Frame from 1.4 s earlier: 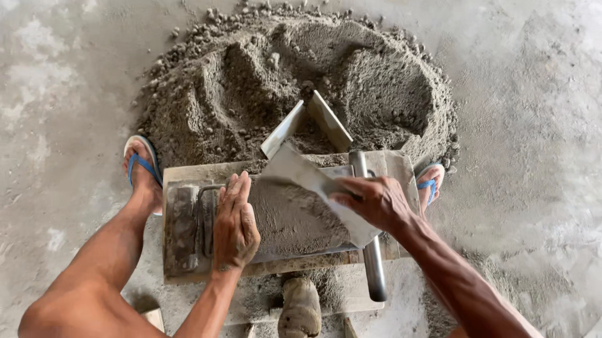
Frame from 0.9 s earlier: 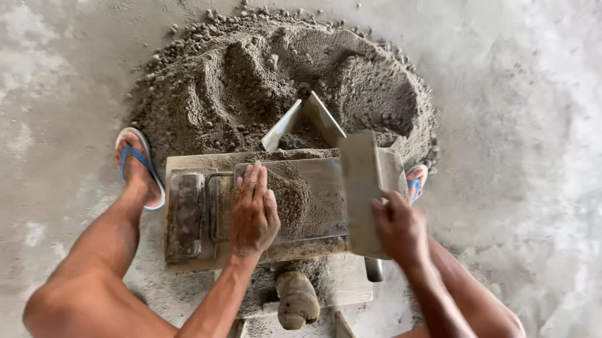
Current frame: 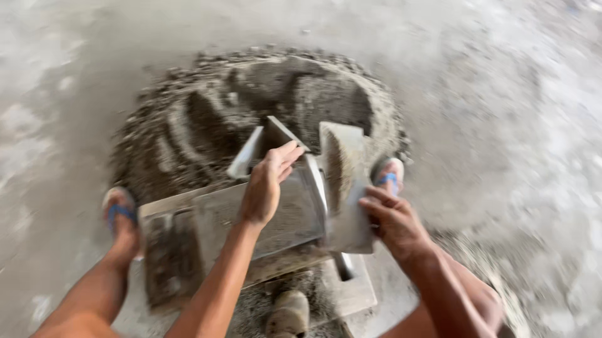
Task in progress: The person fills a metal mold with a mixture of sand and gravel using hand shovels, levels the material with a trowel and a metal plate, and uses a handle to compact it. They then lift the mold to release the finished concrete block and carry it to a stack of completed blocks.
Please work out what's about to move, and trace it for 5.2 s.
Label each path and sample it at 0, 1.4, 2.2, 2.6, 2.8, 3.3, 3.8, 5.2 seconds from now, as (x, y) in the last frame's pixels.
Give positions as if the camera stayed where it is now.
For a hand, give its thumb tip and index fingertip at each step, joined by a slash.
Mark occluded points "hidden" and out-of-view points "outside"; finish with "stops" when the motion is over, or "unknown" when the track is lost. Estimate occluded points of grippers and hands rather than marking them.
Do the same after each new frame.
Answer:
dark metal press plate with handle: (173, 257) (173, 257) (160, 254) (267, 223) (268, 223) (267, 222) (267, 221) (257, 226)
steel pipe: (322, 207) (322, 207) (322, 207) (330, 213) (331, 213) (335, 223) (281, 199) (245, 234)
left hand: (277, 157)/(299, 149) (191, 222)/(195, 215) (159, 244)/(136, 249) (283, 233)/(269, 210) (287, 232)/(274, 208) (289, 230)/(277, 198) (280, 239)/(256, 199) (257, 259)/(230, 209)
right hand: (365, 211)/(365, 199) (243, 226)/(236, 216) (354, 222)/(353, 220) (345, 221)/(341, 227) (345, 220)/(341, 226) (346, 235)/(350, 230) (287, 203)/(291, 213) (260, 239)/(266, 246)

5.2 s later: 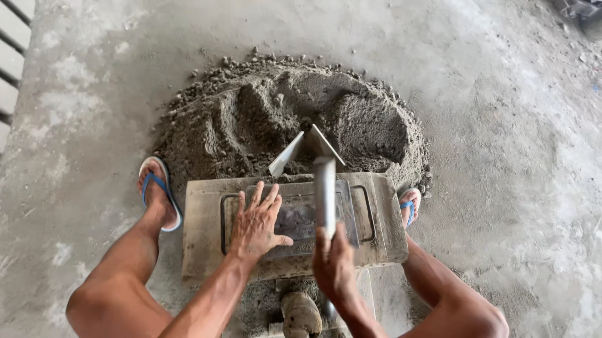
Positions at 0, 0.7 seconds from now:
steel pipe: (325, 225) (334, 245)

